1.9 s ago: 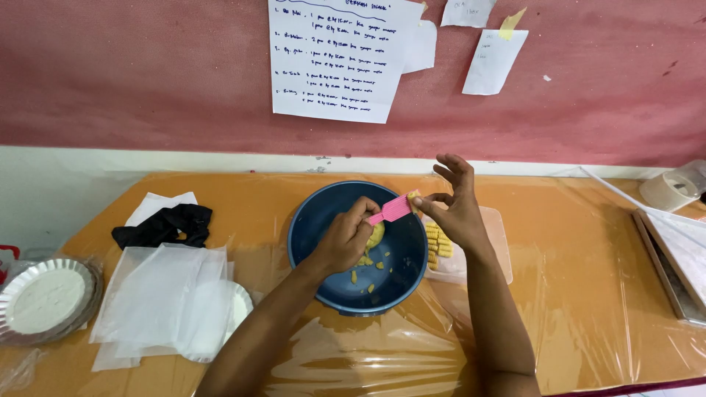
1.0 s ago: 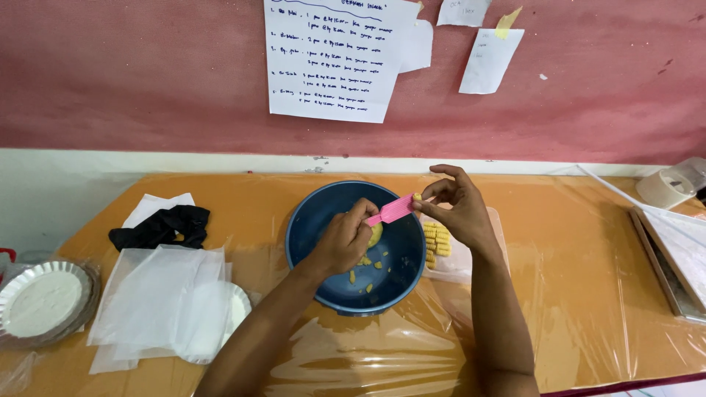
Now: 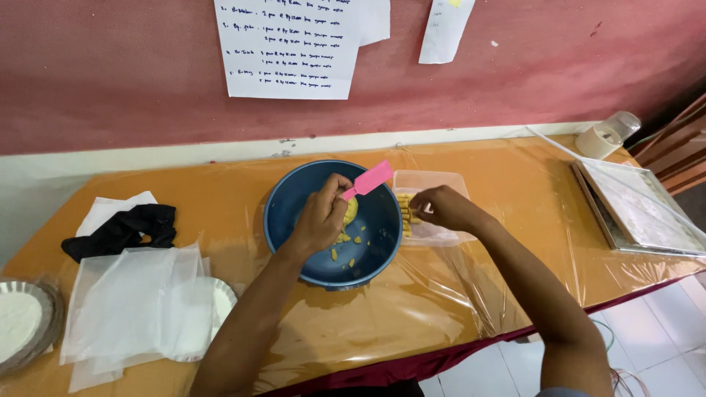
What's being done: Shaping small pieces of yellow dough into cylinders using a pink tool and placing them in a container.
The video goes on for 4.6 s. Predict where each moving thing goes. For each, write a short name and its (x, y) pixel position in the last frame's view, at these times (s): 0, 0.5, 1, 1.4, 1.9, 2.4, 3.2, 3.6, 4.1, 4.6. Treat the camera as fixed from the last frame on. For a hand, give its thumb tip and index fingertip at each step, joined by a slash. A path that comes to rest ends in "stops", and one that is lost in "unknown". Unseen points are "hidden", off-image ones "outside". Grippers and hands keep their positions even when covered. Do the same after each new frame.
pink ridged paddle: (370, 180) (371, 180) (369, 180) (369, 180) (346, 154) (316, 154) (296, 160) (312, 167) (301, 166) (299, 167)
yellow dough piece: hidden hidden hidden hidden hidden hidden (357, 188) (343, 190) (349, 181) (339, 181)
left hand: (340, 201)/(352, 195) (342, 201)/(353, 194) (341, 201)/(352, 194) (339, 200)/(351, 195) (334, 192)/(340, 177) (331, 186)/(324, 168) (317, 183)/(319, 179) (358, 196)/(335, 195) (343, 187)/(319, 193) (346, 189)/(318, 191)
right hand: (418, 215)/(413, 209) (420, 228)/(416, 225) (416, 229)/(414, 226) (420, 228)/(415, 226) (391, 215)/(386, 209) (324, 241)/(327, 230) (355, 198)/(357, 183) (347, 198)/(347, 189) (351, 191)/(348, 174) (347, 185)/(343, 180)

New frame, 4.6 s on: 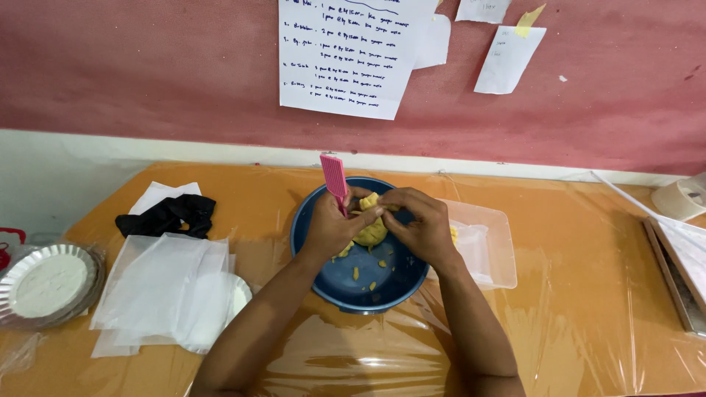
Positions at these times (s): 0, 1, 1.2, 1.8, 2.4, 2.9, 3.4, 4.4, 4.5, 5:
pink ridged paddle: (335, 181) (339, 181) (357, 187) (384, 199) (383, 199) (381, 195) (381, 199) (384, 212) (386, 211) (393, 212)
yellow dough piece: (373, 201) (417, 193) (410, 195) (387, 201) (399, 193) (384, 192) (383, 199) (390, 215) (392, 215) (399, 210)
small yellow dough lump: hidden (369, 202) (367, 219) (377, 270) stops
left hand: (379, 209)/(351, 207) (376, 204)/(346, 212) (384, 222)/(358, 221) (385, 222)/(382, 205) (381, 220)/(384, 214) (380, 217)/(385, 211) (381, 199)/(376, 229) (388, 211)/(370, 241) (388, 212)/(370, 242) (377, 205)/(378, 238)
right hand: (380, 206)/(376, 200) (414, 198)/(423, 192) (408, 200)/(417, 194) (386, 205)/(388, 198) (402, 196)/(403, 202) (386, 205)/(380, 200) (383, 213)/(387, 205) (398, 199)/(404, 228) (401, 198)/(403, 228) (389, 208)/(390, 235)

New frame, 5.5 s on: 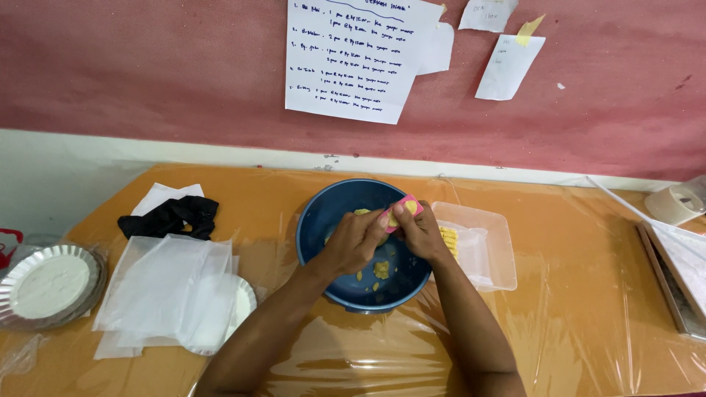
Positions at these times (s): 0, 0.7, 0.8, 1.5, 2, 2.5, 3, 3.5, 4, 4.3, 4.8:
left hand: (390, 207)/(380, 243) (384, 205)/(375, 241) (380, 202)/(375, 238) (378, 201)/(376, 234) (378, 202)/(376, 234) (381, 203)/(378, 232) (383, 206)/(378, 231) (378, 201)/(377, 229) stops
right hand: (397, 203)/(395, 233) (409, 201)/(397, 225) (411, 201)/(398, 225) (411, 203)/(399, 218) (413, 207)/(401, 221) (410, 200)/(403, 224) (413, 195)/(405, 226) (404, 201)/(405, 227) (410, 201)/(405, 224) stops

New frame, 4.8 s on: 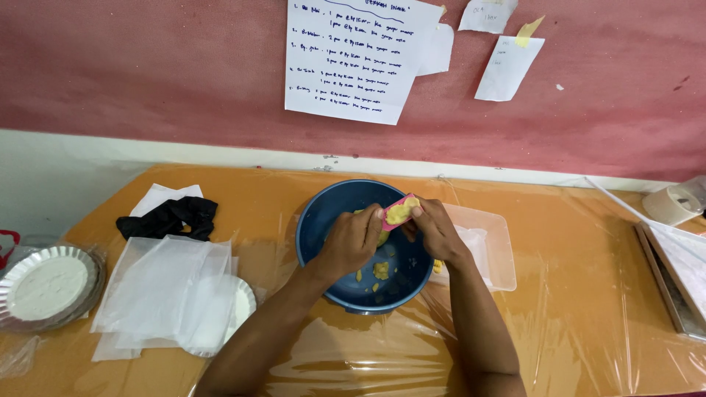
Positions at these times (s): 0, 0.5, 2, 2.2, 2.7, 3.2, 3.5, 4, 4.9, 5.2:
pink ridged paddle: (398, 212) (398, 213) (399, 214) (398, 212) (398, 211) (398, 209) (403, 205) (404, 203) stops
yellow dough piece: (402, 211) (402, 212) (402, 210) (403, 207) (401, 207) (401, 206) (408, 201) stops
right hand: (414, 206)/(405, 225) (417, 202)/(405, 227) (404, 198)/(401, 227) (400, 198)/(400, 227) (399, 203)/(396, 222) (390, 199)/(393, 222) (402, 194)/(401, 218) (401, 194)/(402, 221) (399, 190)/(401, 218) (394, 196)/(402, 219)

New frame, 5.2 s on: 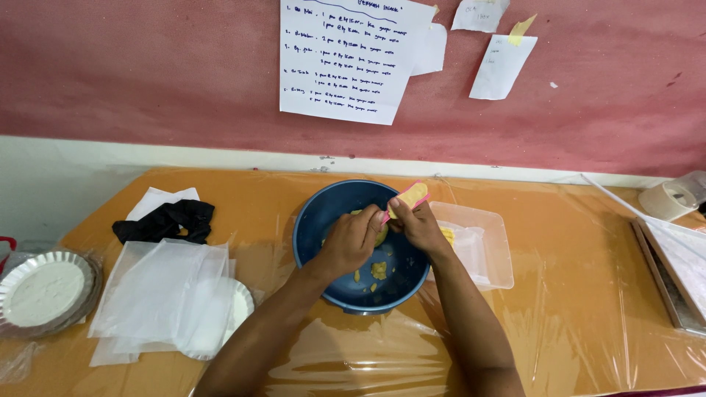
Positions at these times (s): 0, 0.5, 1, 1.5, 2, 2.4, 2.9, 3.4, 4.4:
left hand: (380, 209)/(380, 229) (381, 211)/(380, 228) (381, 210)/(382, 227) (376, 206)/(383, 220) (391, 218)/(385, 202) (383, 207)/(378, 207) (381, 210)/(379, 207) (393, 218)/(395, 206) (377, 204)/(377, 197)
right hand: (391, 198)/(400, 220) (392, 195)/(396, 225) (394, 198)/(394, 223) (406, 193)/(396, 199) (395, 192)/(394, 212) (389, 194)/(392, 221) (403, 185)/(400, 211) (395, 191)/(394, 214) (384, 205)/(383, 214)

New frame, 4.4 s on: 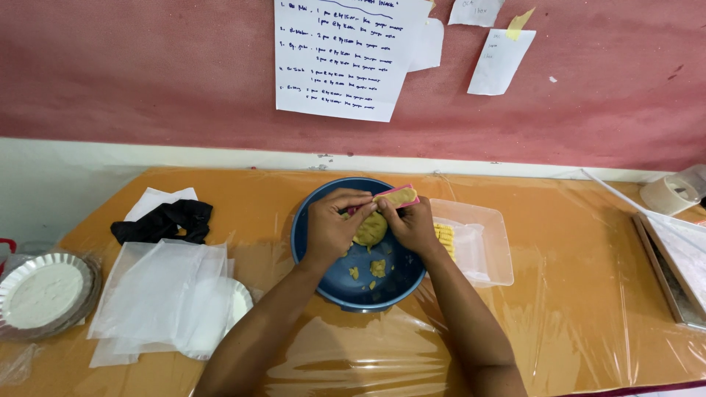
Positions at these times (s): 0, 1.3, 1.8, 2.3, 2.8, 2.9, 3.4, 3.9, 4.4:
pink ridged paddle: (393, 200) (402, 194) stops
yellow dough piece: (396, 197) (407, 191) stops
left hand: (374, 202)/(374, 195) (379, 208)/(384, 199) (378, 207)/(377, 195) (379, 206)/(383, 215) stops
right hand: (382, 202)/(380, 212) (392, 192)/(392, 214) (398, 189)/(393, 210) (402, 190)/(395, 207) (400, 195)/(394, 211) (397, 194)/(395, 212) (412, 193)/(398, 211) (404, 198)/(395, 210) (392, 195)/(395, 216)

